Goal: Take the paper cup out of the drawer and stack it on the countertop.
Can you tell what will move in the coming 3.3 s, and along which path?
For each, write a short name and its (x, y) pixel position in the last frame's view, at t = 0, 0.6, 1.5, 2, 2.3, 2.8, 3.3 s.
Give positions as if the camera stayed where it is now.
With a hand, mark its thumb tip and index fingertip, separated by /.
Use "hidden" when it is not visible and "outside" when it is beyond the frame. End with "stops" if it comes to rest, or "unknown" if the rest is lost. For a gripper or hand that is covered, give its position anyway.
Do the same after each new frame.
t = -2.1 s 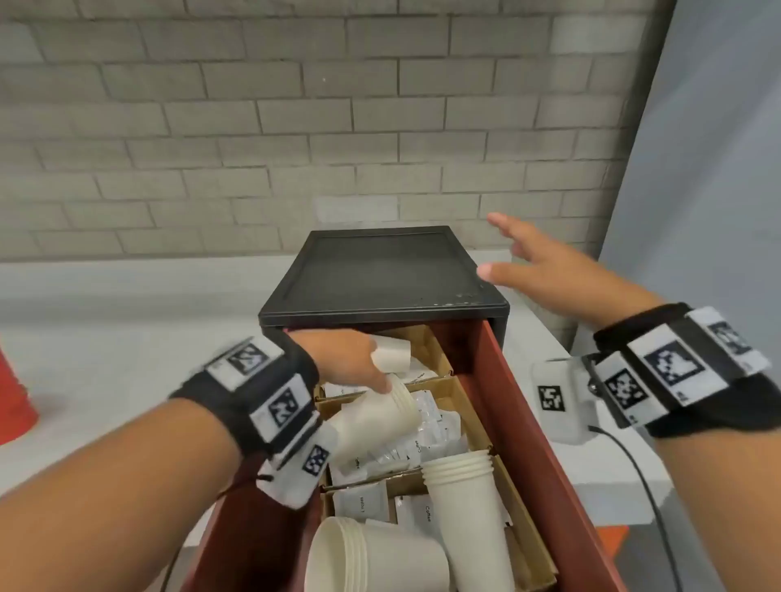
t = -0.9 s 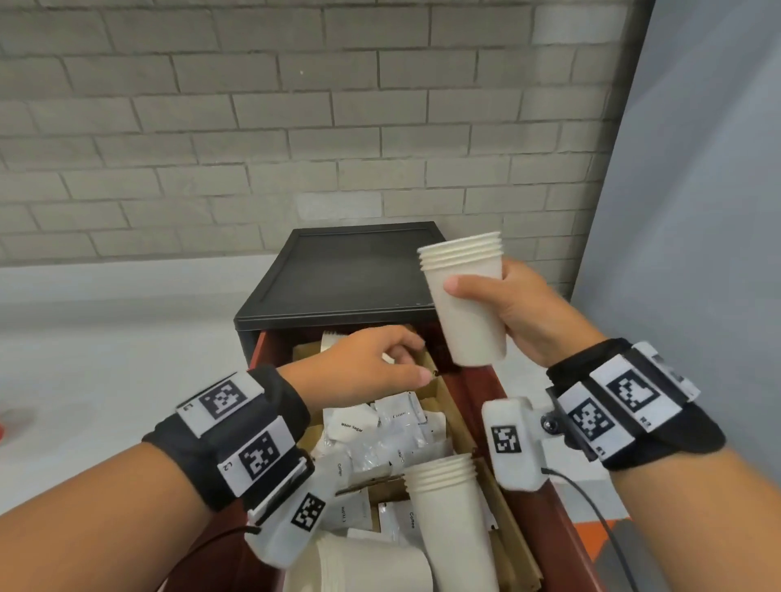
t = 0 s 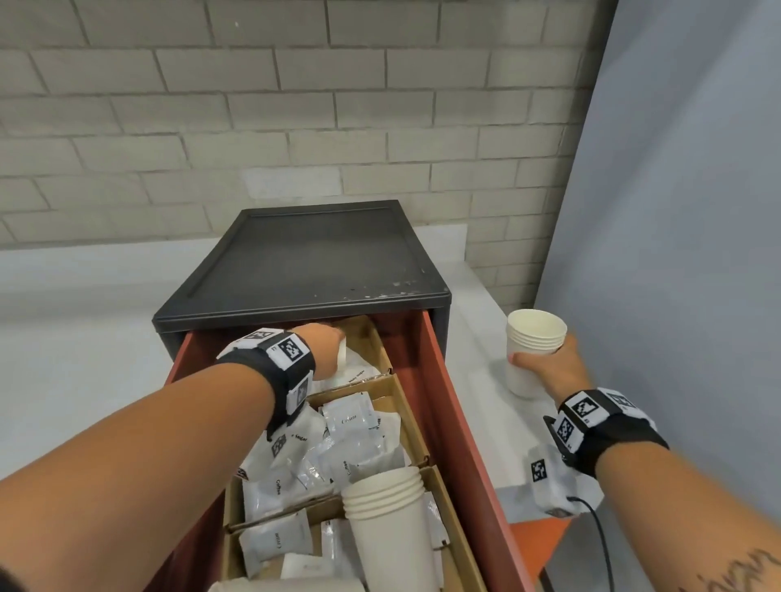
stack of white paper cups: (337, 356) (324, 363) (272, 252) (457, 244) (465, 291) (473, 338) (478, 366)
stack of white paper cups: (392, 533) (392, 533) (392, 533) (392, 533) (394, 509) (397, 475) (399, 447)
left hand: (332, 363)/(337, 344) (328, 386)/(347, 347) (308, 286)/(269, 258) (408, 443)/(418, 412) unknown
right hand: (509, 356)/(546, 330) (530, 398)/(544, 398) (311, 273)/(316, 292) (431, 247)/(442, 214) unknown

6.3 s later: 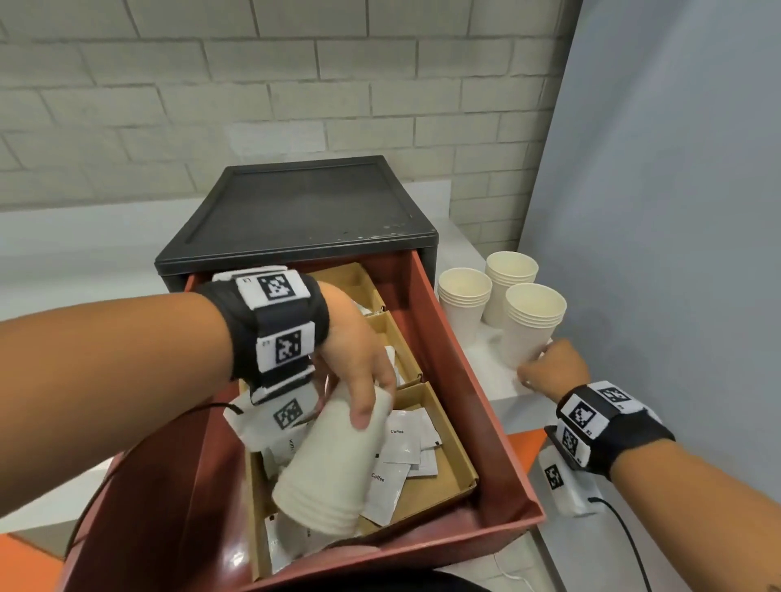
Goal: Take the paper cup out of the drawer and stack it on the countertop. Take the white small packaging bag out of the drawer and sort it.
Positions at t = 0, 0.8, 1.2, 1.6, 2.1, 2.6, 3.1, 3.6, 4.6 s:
stack of white paper cups: (333, 459) (350, 196) (410, 188) (493, 282) (475, 329) (472, 328) (471, 320) stops
few white sachets: (322, 299) (322, 299) (322, 299) (322, 299) (322, 299) (322, 299) (322, 299) (322, 299) (285, 286)
left hand: (358, 421)/(376, 415) (331, 226)/(341, 210) (383, 260)/(373, 221) (338, 307)/(336, 297) (331, 342)/(331, 325) (307, 337)/(333, 326) (295, 329)/(303, 334) (322, 325)/(328, 311) (325, 278)/(336, 303)
right hand: (520, 375)/(538, 366) (383, 236)/(382, 235) (386, 212)/(382, 174) (467, 309)/(476, 263) (451, 365)/(472, 325) (445, 366)/(471, 329) (500, 362)/(505, 376) (346, 268)/(350, 274) (296, 330)/(313, 311)

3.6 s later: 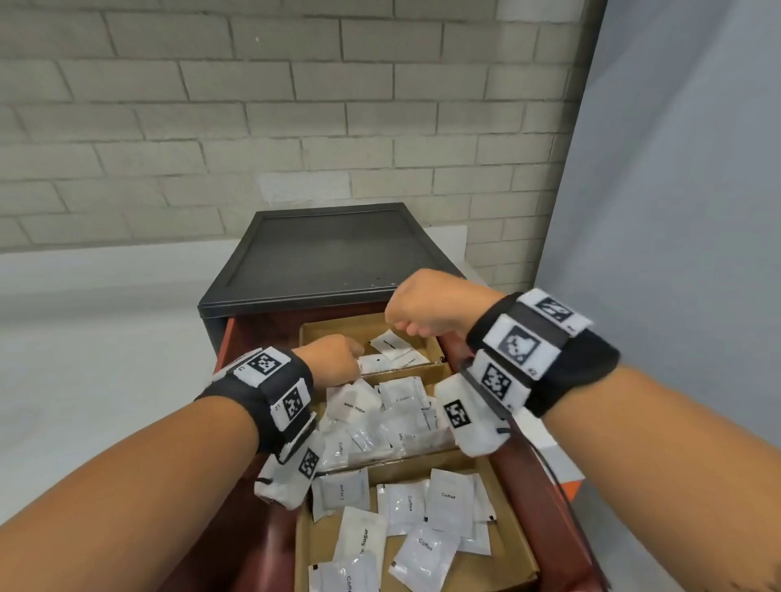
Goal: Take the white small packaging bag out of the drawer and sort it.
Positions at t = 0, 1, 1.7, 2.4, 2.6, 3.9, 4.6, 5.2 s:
few white sachets: (390, 354) (332, 336) (343, 338) hidden hidden hidden hidden hidden
heap of white sachets: (381, 421) (381, 421) (381, 421) (376, 430) (372, 430) (395, 459) (401, 529) (401, 529)
left hand: (355, 369)/(358, 354) (356, 322)/(365, 346) (348, 328)/(352, 349) (362, 408)/(354, 406) (369, 408)/(350, 412) (376, 468)/(391, 472) (336, 526)/(362, 461) (353, 494)/(373, 468)
right hand: (387, 316)/(389, 321) (328, 373)/(342, 353) (356, 373)/(344, 349) (372, 399)/(381, 388) (370, 405)/(387, 397) (408, 465)/(393, 438) (365, 438)/(387, 418) (400, 490)/(403, 453)

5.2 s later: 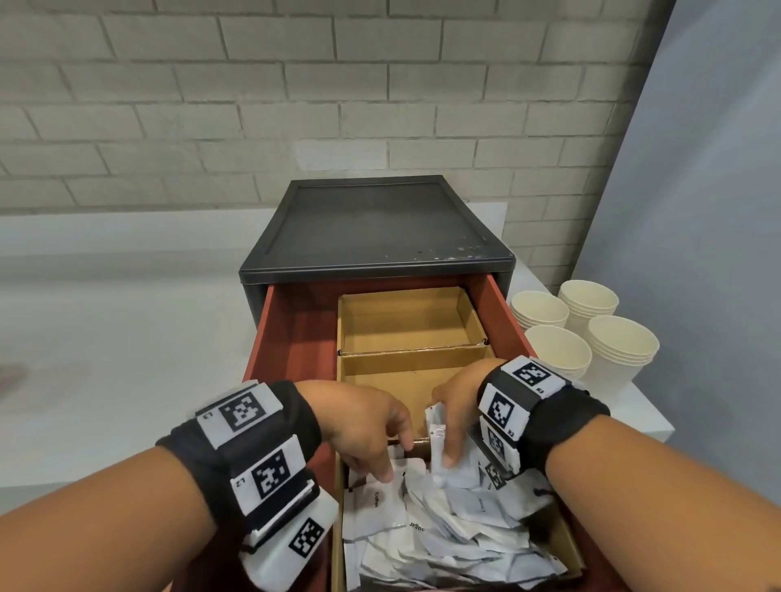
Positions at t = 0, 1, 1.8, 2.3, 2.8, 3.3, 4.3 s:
small bunch of white sachets: hidden (422, 366) (363, 305) (368, 302) (371, 306) (355, 301) (369, 309)
left hand: (393, 469)/(412, 444) (436, 390)/(450, 362) (368, 295)/(364, 290) (375, 289)/(373, 279) (387, 304)/(388, 296) (368, 290)/(364, 286) (356, 290)/(361, 295)
right hand: (440, 469)/(440, 431) (417, 363)/(410, 301) (403, 373)/(401, 377) (400, 294)/(389, 285) (391, 285)/(386, 263) (416, 285)/(404, 278) (421, 310)/(408, 301)

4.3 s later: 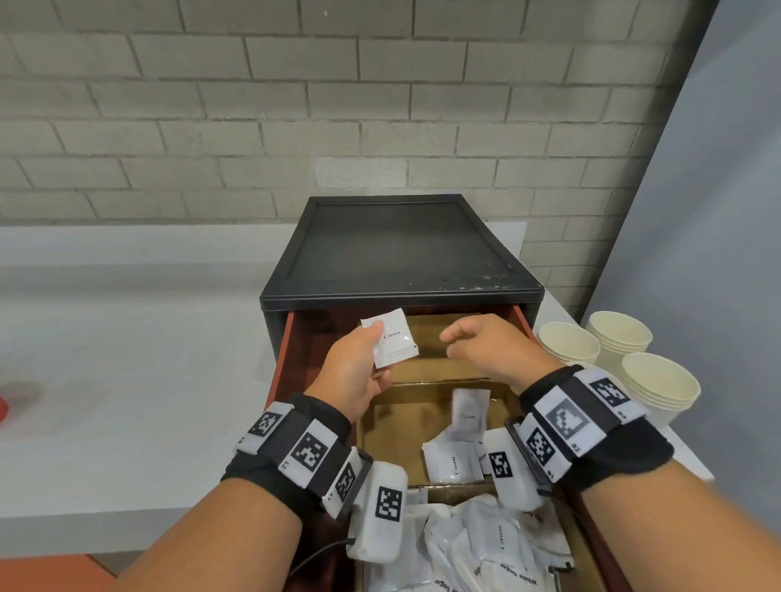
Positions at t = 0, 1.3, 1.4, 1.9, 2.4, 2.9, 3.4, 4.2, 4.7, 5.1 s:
small bunch of white sachets: (390, 338) (454, 444) stops
large handful of white sachets: hidden hidden hidden (531, 581) (563, 582) outside outside (525, 493) (455, 378) (400, 311)
left hand: (380, 321)/(385, 325) outside/(532, 531) outside/(530, 531) outside/(532, 566) outside/(554, 535) outside/(507, 570) outside/(555, 556) (547, 525)/(553, 488) (476, 364)/(481, 349) (411, 296)/(409, 280)
right hand: (447, 344)/(433, 333) (557, 436)/(540, 371) (561, 433)/(544, 361) (568, 431)/(551, 360) (564, 427)/(551, 362) (565, 426)/(550, 365) (563, 425)/(550, 362) (559, 426)/(550, 362) (553, 416)/(556, 398) (454, 313)/(450, 277)

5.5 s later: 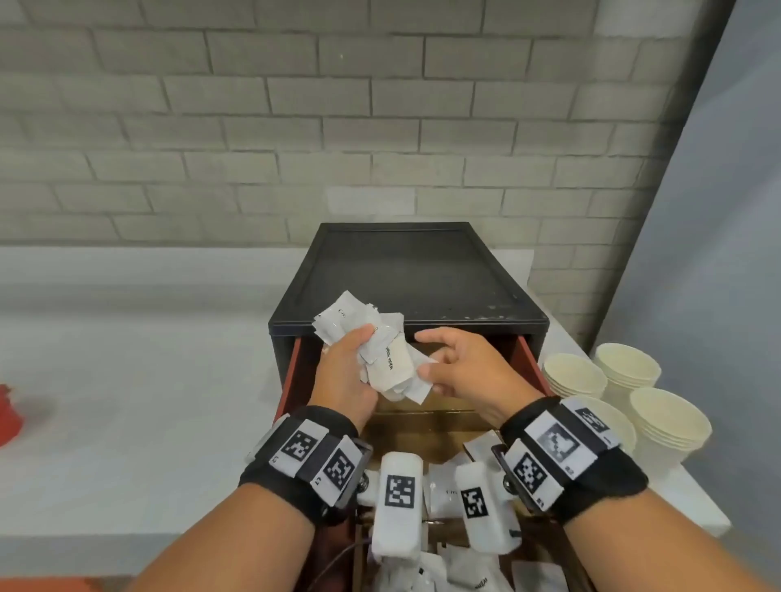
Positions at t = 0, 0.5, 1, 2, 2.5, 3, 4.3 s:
large handful of white sachets: (371, 347) (363, 352) (384, 341) (412, 346) (403, 358) (377, 341) (351, 334)
white sugar sachet: hidden hidden hidden hidden hidden (414, 349) (380, 291)
left hand: (377, 328)/(380, 323) (372, 340)/(359, 331) (378, 339)/(359, 320) (387, 329)/(394, 332) (419, 347)/(422, 341) (395, 332)/(388, 324) (367, 326)/(351, 314)
right hand: (415, 370)/(412, 333) (382, 359)/(381, 344) (439, 343)/(434, 334) (435, 349)/(435, 325) (402, 370)/(397, 345) (423, 351)/(413, 332) (447, 314)/(429, 308)

